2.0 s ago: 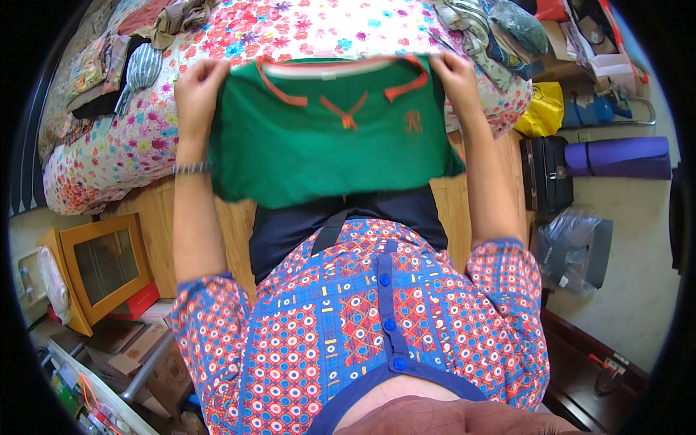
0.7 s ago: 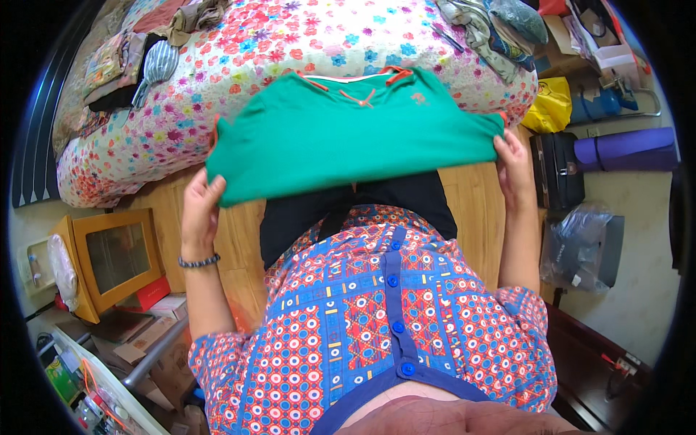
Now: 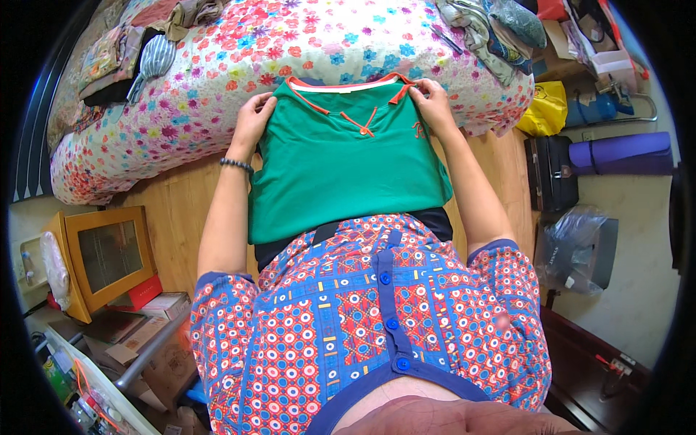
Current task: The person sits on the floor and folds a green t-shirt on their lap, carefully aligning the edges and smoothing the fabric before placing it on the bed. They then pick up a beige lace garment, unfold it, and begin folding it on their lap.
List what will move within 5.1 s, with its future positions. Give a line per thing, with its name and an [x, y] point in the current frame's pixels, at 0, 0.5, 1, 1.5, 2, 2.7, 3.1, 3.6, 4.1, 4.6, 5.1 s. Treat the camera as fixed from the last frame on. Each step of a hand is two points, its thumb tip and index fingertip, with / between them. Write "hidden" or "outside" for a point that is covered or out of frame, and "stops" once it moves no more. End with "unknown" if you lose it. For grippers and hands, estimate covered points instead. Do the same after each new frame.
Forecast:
green t-shirt with orange trim: [348, 159] [352, 164] [352, 165] [350, 164] [349, 165] [353, 160] [349, 158] [345, 162] [329, 159] [329, 153] [333, 151]
left hand: [272, 98]/[273, 95] [278, 138]/[279, 129] [278, 103]/[273, 100] [269, 113]/[268, 120] [239, 121]/[246, 122] [274, 102]/[274, 103] [272, 89]/[268, 88] [256, 181]/[259, 187] [231, 167]/[253, 155] [215, 165]/[232, 153] [216, 167]/[231, 155]
right hand: [409, 89]/[412, 83] [420, 108]/[420, 109] [412, 92]/[412, 90] [415, 93]/[415, 97] [444, 96]/[443, 95] [420, 89]/[420, 91] [424, 81]/[427, 84] [425, 119]/[428, 100] [413, 137]/[413, 123] [300, 241]/[280, 225] [261, 233]/[255, 225]

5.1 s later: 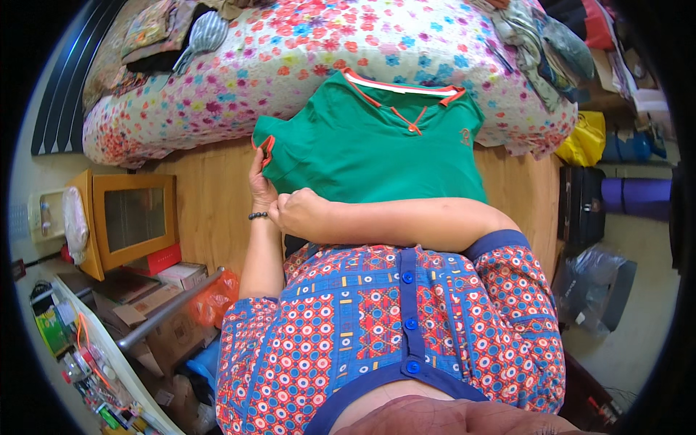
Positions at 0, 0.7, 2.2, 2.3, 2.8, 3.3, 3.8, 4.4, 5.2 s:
green t-shirt with orange trim: [376, 149] [431, 154] [388, 170] [384, 171] [389, 181] [388, 198] [389, 196] [391, 191] [392, 138]
left hand: [257, 149]/[274, 139] [419, 93]/[424, 81] [301, 215]/[319, 192] [310, 225]/[324, 202] [305, 223]/[314, 215] [328, 144]/[332, 137] [382, 112]/[372, 106] [328, 131]/[351, 117] [331, 118]/[333, 117]
right hand: [294, 219]/[289, 211] [471, 213]/[472, 204] [469, 221]/[447, 217] [457, 231]/[435, 225] [468, 233]/[454, 225] [450, 169]/[445, 157] [446, 141]/[447, 141] [464, 185]/[455, 161] [452, 134]/[445, 134]

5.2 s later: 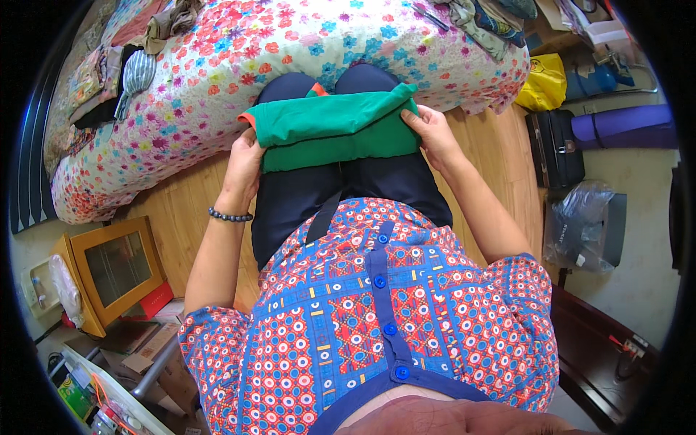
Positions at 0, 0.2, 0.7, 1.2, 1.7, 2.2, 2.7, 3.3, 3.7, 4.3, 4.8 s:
green t-shirt with orange trim: [337, 128] [337, 129] [340, 128] [332, 109] [328, 115] [333, 132] [330, 131] [326, 128] [330, 131] [332, 119] [330, 110]
left hand: [270, 125]/[274, 122] [269, 116]/[278, 121] [270, 138]/[261, 125] [294, 162]/[301, 132] [255, 65]/[248, 38] [296, 117]/[298, 98] [273, 126]/[275, 116] [268, 129]/[267, 119] [304, 118]/[296, 94] [286, 76]/[285, 62] [283, 59]/[283, 47]
right hand: [401, 108]/[394, 109] [399, 96]/[389, 106] [392, 95]/[401, 77] [393, 144]/[384, 120] [413, 56]/[412, 28] [371, 112]/[366, 88] [381, 96]/[379, 86] [381, 108]/[383, 95] [376, 101]/[375, 85] [365, 54]/[365, 40] [368, 52]/[371, 41]

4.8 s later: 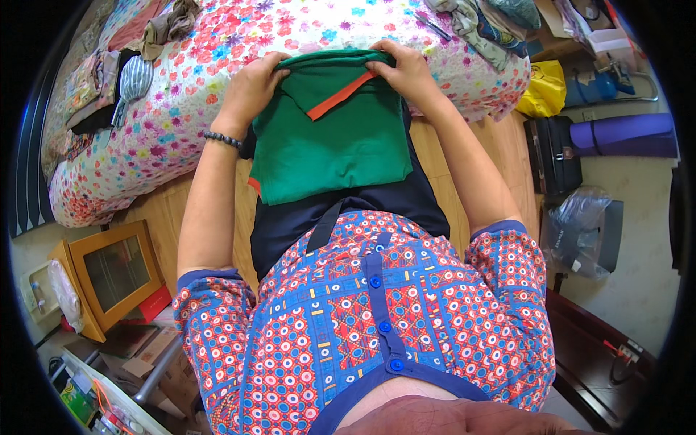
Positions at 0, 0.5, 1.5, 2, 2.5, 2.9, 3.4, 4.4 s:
green t-shirt with orange trim: [332, 126] [335, 147] [329, 157] [335, 144] outside outside stops
beige lace underwear: [176, 21] [176, 21] [176, 21] [176, 21] [176, 21] [176, 21] [176, 21] outside
left hand: [284, 70]/[285, 57] [279, 140]/[293, 120] [273, 151]/[254, 135] [273, 146]/[261, 124] unknown
right hand: [370, 64]/[373, 53] [401, 122]/[396, 111] [379, 143]/[402, 111] [397, 132]/[394, 103] outside outside [325, 5]/[325, 2] outside

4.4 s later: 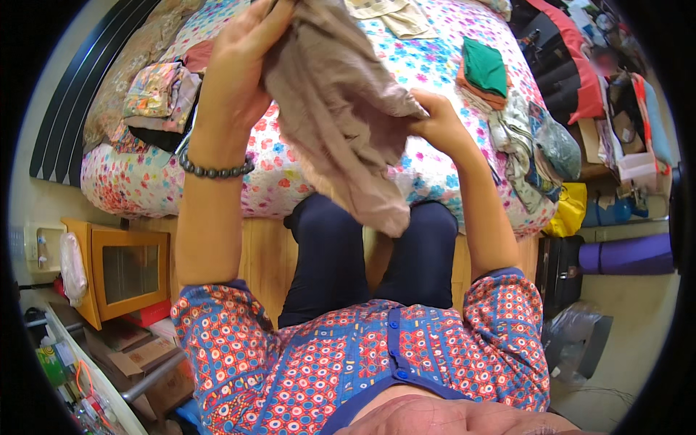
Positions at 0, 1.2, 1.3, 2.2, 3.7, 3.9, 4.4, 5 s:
beige lace underwear: [339, 109] [372, 144] [373, 144] [376, 130] [410, 70] [408, 104] [390, 131] [384, 134]
left hand: [282, 12]/[305, 3] [328, 117]/[320, 112] [325, 119]/[317, 114] [314, 165]/[315, 156] [282, 40]/[292, 32] [312, 125]/[309, 123] [341, 127]/[333, 121] [371, 89]/[371, 81]
right hand: [398, 125]/[396, 96] [425, 135]/[430, 128] [429, 137]/[434, 129] [441, 176]/[442, 162] [543, 85]/[539, 74] [494, 145]/[489, 135] [443, 140]/[446, 131] [395, 85]/[405, 86]

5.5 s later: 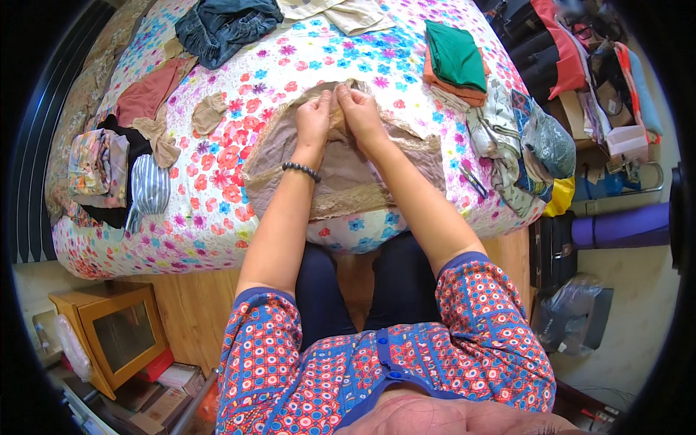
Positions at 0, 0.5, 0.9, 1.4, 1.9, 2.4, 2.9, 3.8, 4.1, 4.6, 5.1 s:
beige lace underwear: [343, 158] [342, 160] [337, 155] [345, 154] [347, 152] [345, 153] [347, 154] [335, 155] [329, 163] [345, 173] [347, 175]
left hand: [326, 90]/[336, 102] [316, 91]/[330, 105] [309, 85]/[316, 84] [315, 94]/[312, 81] [305, 80]/[307, 65] [349, 108]/[327, 83] [339, 113]/[319, 80] [296, 207]/[293, 194] [276, 208]/[268, 192] [284, 195]/[280, 177] [368, 184]/[363, 151]
right hand: [336, 87]/[332, 101] [322, 99]/[328, 117] [349, 79]/[353, 88] [342, 154]/[346, 125] unknown

